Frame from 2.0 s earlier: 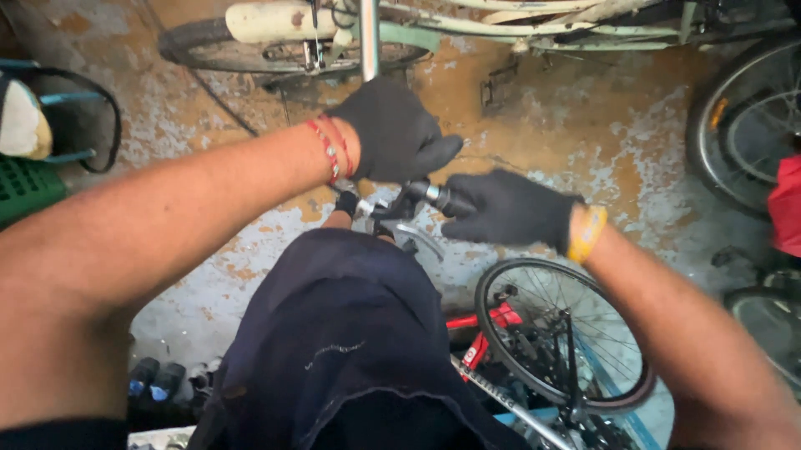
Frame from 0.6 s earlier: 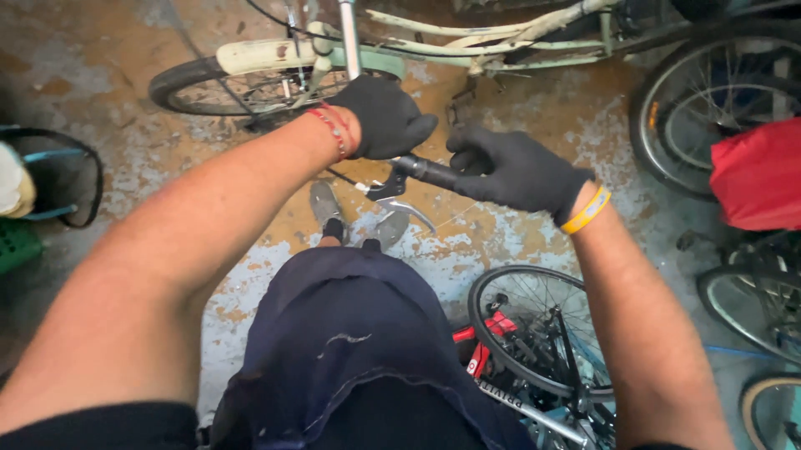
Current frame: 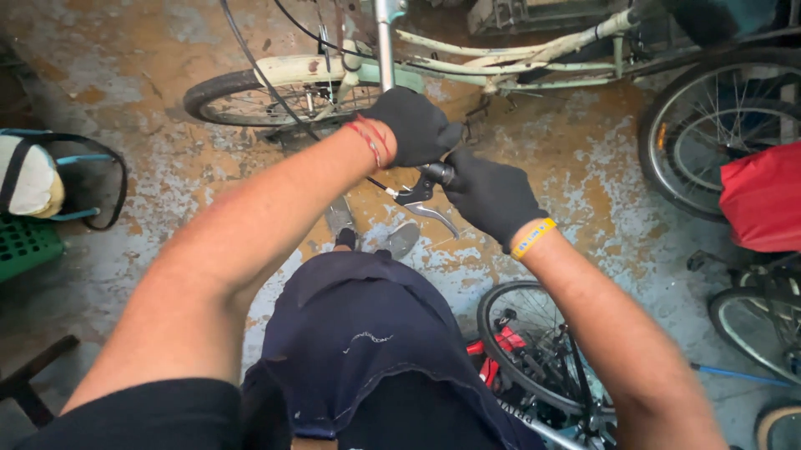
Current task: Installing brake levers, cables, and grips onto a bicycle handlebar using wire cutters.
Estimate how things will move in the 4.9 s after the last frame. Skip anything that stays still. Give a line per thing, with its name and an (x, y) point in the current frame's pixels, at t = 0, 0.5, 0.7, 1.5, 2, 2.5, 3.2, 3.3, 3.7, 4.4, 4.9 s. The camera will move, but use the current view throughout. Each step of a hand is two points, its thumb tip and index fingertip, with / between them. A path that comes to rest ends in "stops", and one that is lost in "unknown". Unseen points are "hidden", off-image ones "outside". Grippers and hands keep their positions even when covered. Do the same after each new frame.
cream bicycle: (438, 65) (463, 68) stops
left hand: (461, 135)/(423, 145) (381, 272)/(371, 266) (385, 249)/(367, 245) (443, 292)/(425, 292) (423, 275)/(408, 272) (351, 285)/(343, 284) (305, 309)/(309, 308) (303, 315)/(308, 317) (304, 311)/(310, 308) (161, 238)/(177, 243) (153, 66)/(170, 59)
right hand: (452, 189)/(457, 167) (477, 199)/(479, 162) (521, 188)/(512, 159) (565, 215)/(548, 212) (568, 214)/(555, 214) (535, 262)/(533, 262) (520, 270)/(524, 265) (513, 270)/(517, 264) (428, 252)/(429, 244) (267, 251)/(270, 243) (249, 192)/(252, 186)

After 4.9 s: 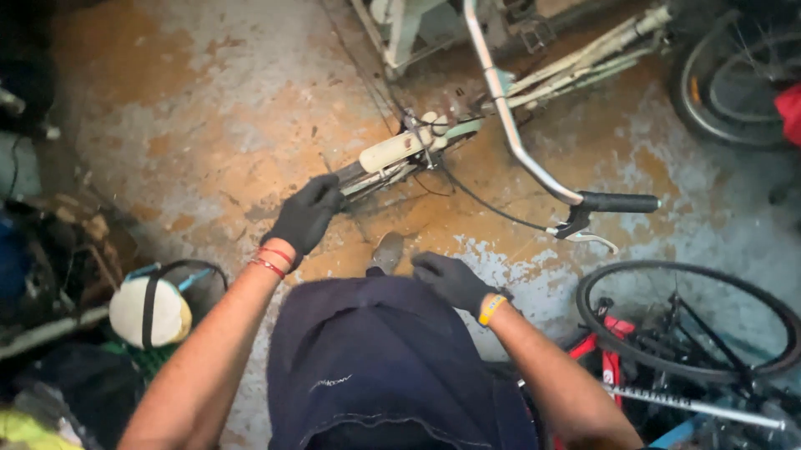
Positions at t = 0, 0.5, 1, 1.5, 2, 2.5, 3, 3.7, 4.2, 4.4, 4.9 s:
black brake cable: (482, 202) (482, 202) (426, 216) (408, 226) (412, 233) (414, 187) (460, 133) (436, 158) (447, 162) (448, 168) (456, 167)
left hand: (338, 191)/(336, 180) (385, 88)/(402, 78) (418, 127)/(440, 110) (400, 134)/(428, 119) (403, 127)/(428, 109) (377, 95)/(391, 80) (382, 65)/(401, 32) (399, 82)/(408, 60) (404, 80)/(412, 39) (404, 82)/(411, 63) (453, 82)/(454, 90)
right hand: (416, 266)/(410, 260) (391, 180)/(404, 165) (434, 132)/(435, 132) (400, 127)/(421, 118) (419, 122)/(428, 116) (377, 101)/(400, 84) (447, 92)/(428, 84) (416, 119)/(412, 122) (428, 118)/(426, 121) (428, 113)/(426, 119) (449, 122)/(454, 116)

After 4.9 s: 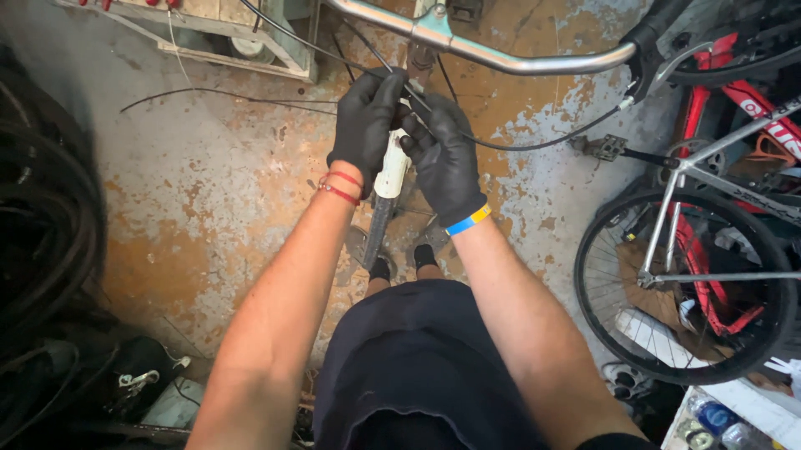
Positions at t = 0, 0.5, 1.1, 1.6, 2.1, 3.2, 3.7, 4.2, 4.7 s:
black brake cable: (482, 145) (473, 72) (480, 143) stops
left hand: (399, 77)/(405, 80) (417, 20)/(428, 48) (376, 90)/(392, 87) (302, 166)/(291, 146) (346, 246)/(337, 216) (362, 396)/(358, 405) (411, 395)/(402, 381) (409, 421)/(404, 423) (416, 417)/(412, 415)
right hand: (433, 113)/(428, 99) (459, 63)/(446, 55) (455, 142)/(450, 132) (442, 190)/(440, 183) (477, 262)/(477, 254) (559, 414)/(548, 405) (585, 438)/(567, 428) (593, 449)/(571, 441) (595, 442)/(572, 428)

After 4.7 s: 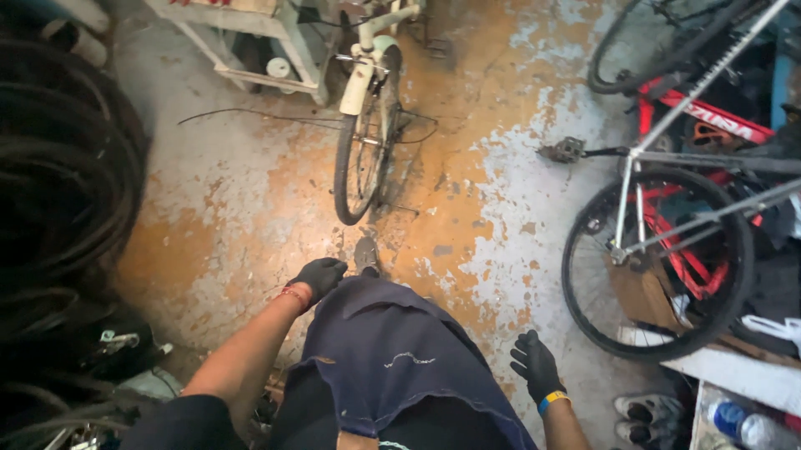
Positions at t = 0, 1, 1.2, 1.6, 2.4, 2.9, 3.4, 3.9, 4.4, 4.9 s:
left hand: (345, 266)/(345, 278) (359, 250)/(355, 258) (370, 222)/(368, 232) (326, 225)/(321, 235) (310, 247)/(318, 234) (327, 251)/(341, 244) (432, 247)/(438, 240) (510, 372)/(550, 356) (574, 396)/(570, 378) (519, 255)/(511, 250)
right hand: (535, 332)/(518, 337) (515, 356)/(511, 353) (509, 360)/(502, 361) (500, 296)/(499, 295) (484, 297)/(482, 295) (487, 318)/(487, 315) (502, 351)/(514, 344) (573, 425)/(586, 411) (573, 405)/(571, 388) (565, 289)/(557, 280)

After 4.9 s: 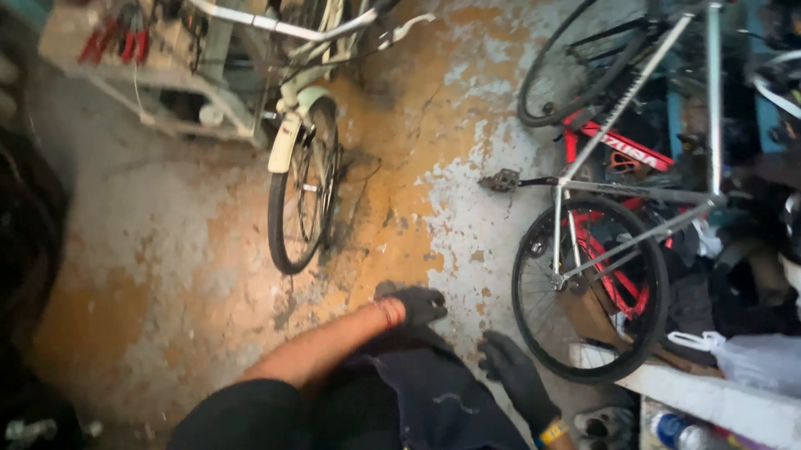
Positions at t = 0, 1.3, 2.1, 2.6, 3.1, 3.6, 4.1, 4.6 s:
cream bicycle: (307, 69) (313, 59) (331, 46) (321, 58) (319, 68) stops
left hand: (447, 310)/(442, 302) (303, 185)/(295, 186) (267, 168)/(288, 184) (330, 61)/(326, 52) outside outside outside outside
right hand: (487, 347)/(482, 336) (310, 45)/(316, 36) (298, 40)/(313, 32) (298, 22)/(301, 16) outside outside outside outside

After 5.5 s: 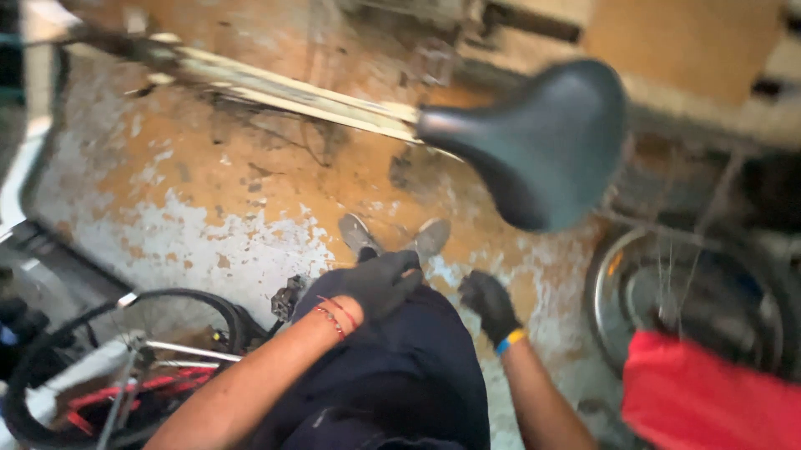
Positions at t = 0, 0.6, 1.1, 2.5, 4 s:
cream bicycle: (325, 106) (325, 106) (320, 91) (320, 83) (324, 83)
left hand: (422, 270)/(420, 265) (152, 269)/(153, 234) (70, 239)/outside (59, 216)/outside (56, 217)/(16, 199)
right hand: (475, 276)/(473, 274) (267, 159)/(276, 138) outside outside outside

